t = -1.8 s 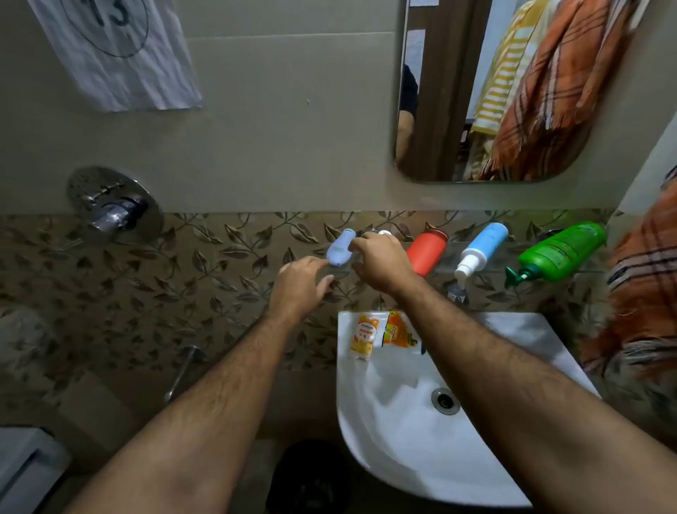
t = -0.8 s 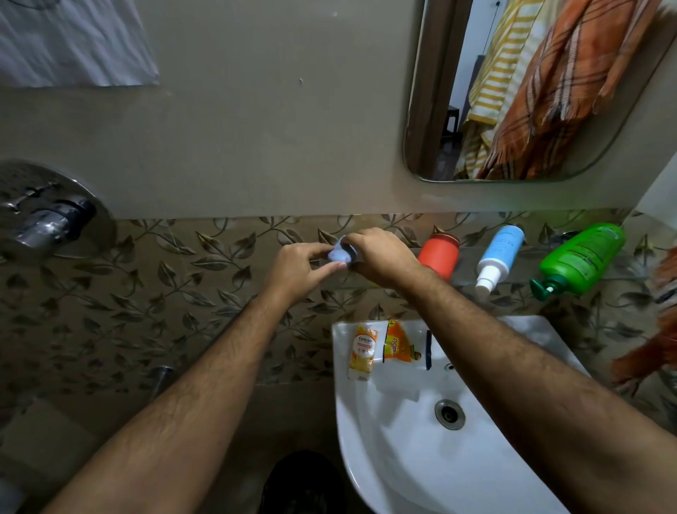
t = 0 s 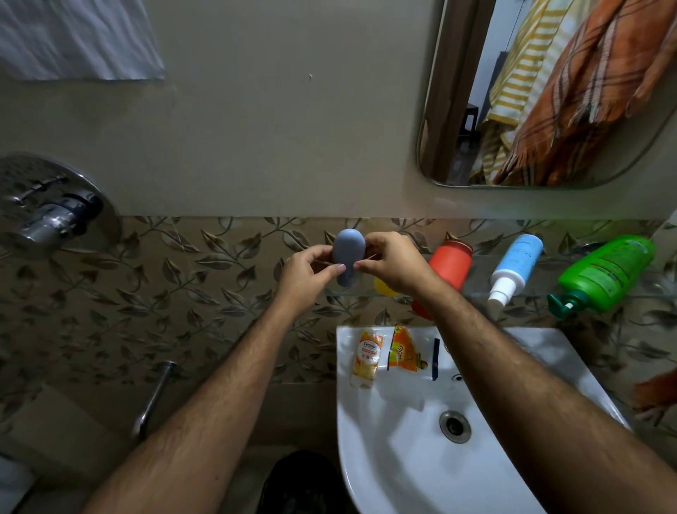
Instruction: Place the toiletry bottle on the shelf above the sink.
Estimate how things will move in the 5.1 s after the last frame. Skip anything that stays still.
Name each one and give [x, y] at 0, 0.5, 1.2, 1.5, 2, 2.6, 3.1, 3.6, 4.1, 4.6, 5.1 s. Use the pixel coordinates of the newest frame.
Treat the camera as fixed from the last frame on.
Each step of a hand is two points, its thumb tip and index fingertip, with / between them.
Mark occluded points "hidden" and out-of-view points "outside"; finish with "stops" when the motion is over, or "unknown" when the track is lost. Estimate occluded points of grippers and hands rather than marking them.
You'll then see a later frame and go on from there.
small yellow squeeze bottle: [383, 287] [383, 287] [392, 275] [397, 269] [411, 256] [407, 254] stops
red bottle: [447, 269] [447, 269] [447, 269] [447, 269] [447, 269] [447, 269] [447, 269] [450, 289] [456, 279] [495, 222] [483, 226]
left hand: [341, 265]/[341, 250] [340, 267]/[338, 249] [387, 295]/[385, 264] [387, 289]/[385, 267] [396, 271]/[388, 248] [400, 274]/[388, 254] [398, 278]/[381, 254] [420, 329]/[420, 281] [439, 299]/[438, 262] [469, 248]/[461, 215] [460, 254]/[454, 232]
right hand: [354, 263]/[354, 246] [355, 266]/[355, 251] [410, 275]/[386, 254] [405, 287]/[391, 252] [416, 247]/[410, 240] [417, 267]/[409, 246] [412, 266]/[405, 247] [455, 274]/[441, 255] [455, 295]/[439, 257] [488, 241]/[483, 214] [481, 252]/[475, 233]

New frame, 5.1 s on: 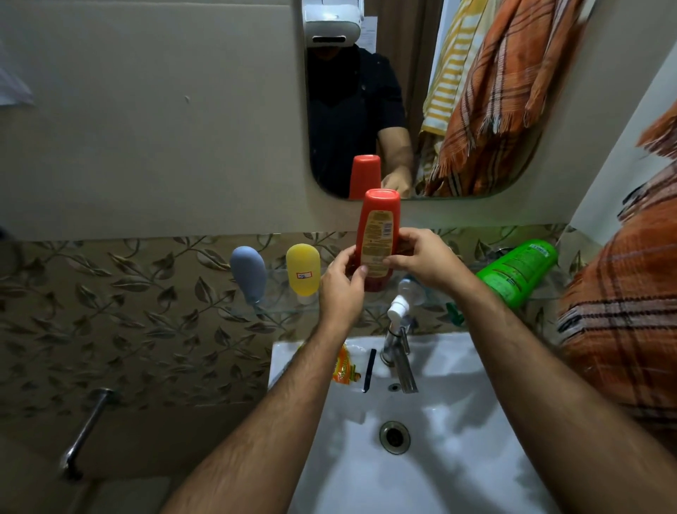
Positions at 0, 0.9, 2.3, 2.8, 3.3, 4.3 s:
light blue bottle with white pump: [409, 291] [409, 291] [420, 281] [428, 268] [452, 242] [438, 249]
left hand: [363, 266]/[359, 245] [356, 274]/[348, 251] [416, 325]/[386, 292] [420, 277]/[404, 256] [433, 277]/[418, 249] [431, 277]/[414, 244]
right hand: [383, 263]/[379, 244] [378, 272]/[372, 252] [432, 259]/[417, 242] [433, 285]/[422, 252] [460, 243]/[453, 225] [447, 275]/[437, 251]

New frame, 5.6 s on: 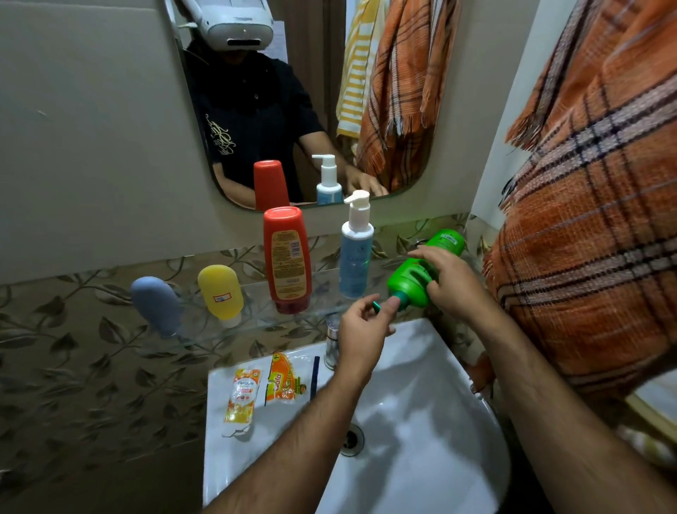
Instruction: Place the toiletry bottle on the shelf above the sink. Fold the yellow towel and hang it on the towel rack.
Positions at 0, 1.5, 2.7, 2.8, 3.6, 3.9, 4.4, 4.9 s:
large green pump bottle: [422, 271] [437, 224] [428, 224] stops
yellow and white striped towel: [655, 415] [655, 415] [655, 415] [655, 415] [655, 415] [655, 415] [655, 415] outside
left hand: [394, 300]/[379, 299] [421, 250]/[409, 230] [445, 284]/[404, 252] [449, 306]/[407, 268] [365, 450]/[370, 341] [492, 502]/[487, 342] unknown
right hand: [439, 285]/[412, 252] [440, 237]/[440, 210] [439, 252]/[452, 233] [442, 265]/[451, 241] [401, 419]/[467, 359] outside unknown

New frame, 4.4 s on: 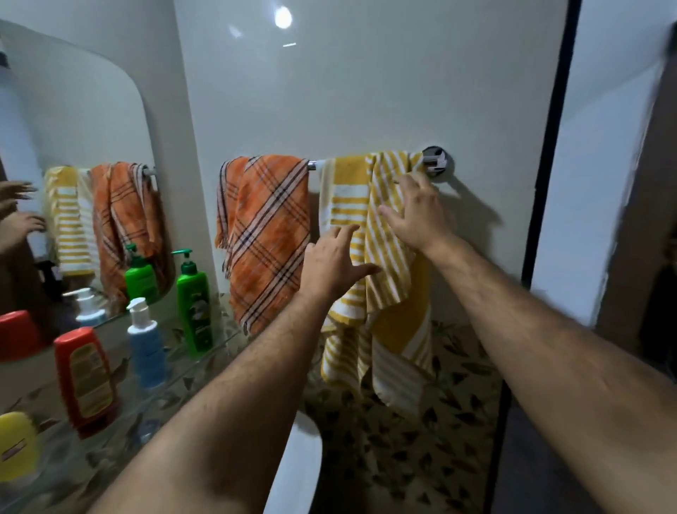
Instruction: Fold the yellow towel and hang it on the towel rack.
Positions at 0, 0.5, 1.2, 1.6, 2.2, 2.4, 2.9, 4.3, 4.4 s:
yellow and white striped towel: [374, 270] [386, 266] [407, 295] [392, 340] [352, 439] [348, 475] [333, 509] outside outside
left hand: [383, 265]/[357, 223] [379, 223]/[379, 222] [350, 200]/[363, 229] [368, 248]/[374, 242] [295, 337]/[335, 346] [304, 363]/[300, 389] [318, 374]/[295, 372] outside outside
right hand: [379, 206]/[395, 182] [408, 193]/[417, 172] [387, 240]/[383, 238] [379, 266]/[374, 278] [348, 307]/[345, 311] [330, 322]/[329, 318] [312, 348]/[294, 347] outside outside

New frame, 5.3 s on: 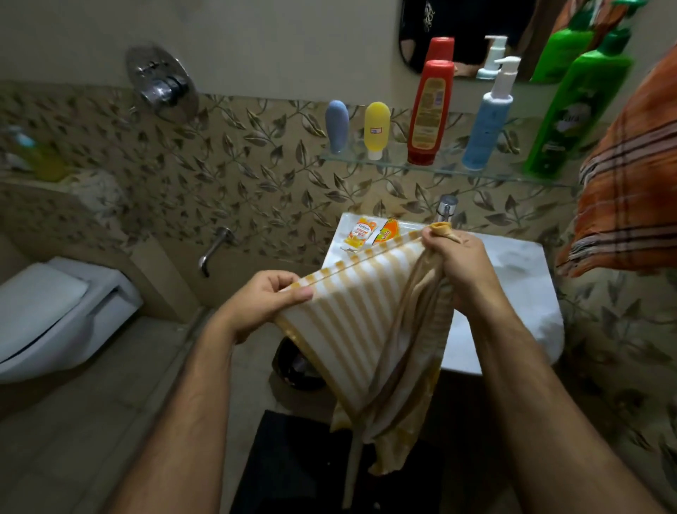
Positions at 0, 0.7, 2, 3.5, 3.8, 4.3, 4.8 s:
yellow and white striped towel: [378, 331] [345, 335] [292, 344] [288, 340] [300, 342] [320, 333] [326, 358]
left hand: [321, 292]/[314, 296] [299, 260]/[297, 261] [279, 279]/[277, 255] [299, 271]/[309, 258] [307, 262]/[301, 261] [303, 256]/[300, 245] [336, 277]/[333, 277]
right hand: [418, 232]/[413, 240] [370, 260]/[368, 269] [318, 262]/[324, 270] [298, 263]/[298, 270] [318, 272]/[322, 282] [354, 253]/[353, 258] [338, 292]/[342, 297]

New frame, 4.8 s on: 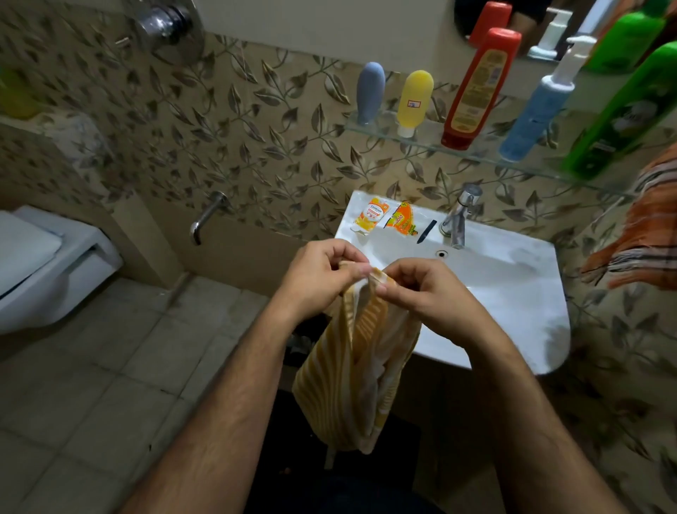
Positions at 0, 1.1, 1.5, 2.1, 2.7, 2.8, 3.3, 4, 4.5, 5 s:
yellow and white striped towel: [354, 358] [408, 347] [394, 344] [383, 375] [389, 370] [389, 375] [394, 356] [388, 366] [398, 358] [394, 360]
left hand: [369, 269]/[366, 269] [358, 264]/[361, 260] [347, 260]/[343, 245] [368, 282]/[377, 279] [372, 289]/[371, 255] [382, 293]/[386, 259] [346, 270]/[346, 268] [381, 279]/[376, 280] [387, 290]/[387, 257] [377, 275]/[376, 275]
right hand: [373, 287]/[376, 293] [452, 283]/[455, 289] [434, 242]/[434, 246] [384, 288]/[393, 298] [399, 273]/[398, 282] [386, 288]/[388, 295] [423, 283]/[427, 292] [394, 284]/[396, 290] [406, 274]/[403, 277] [406, 283]/[405, 286]

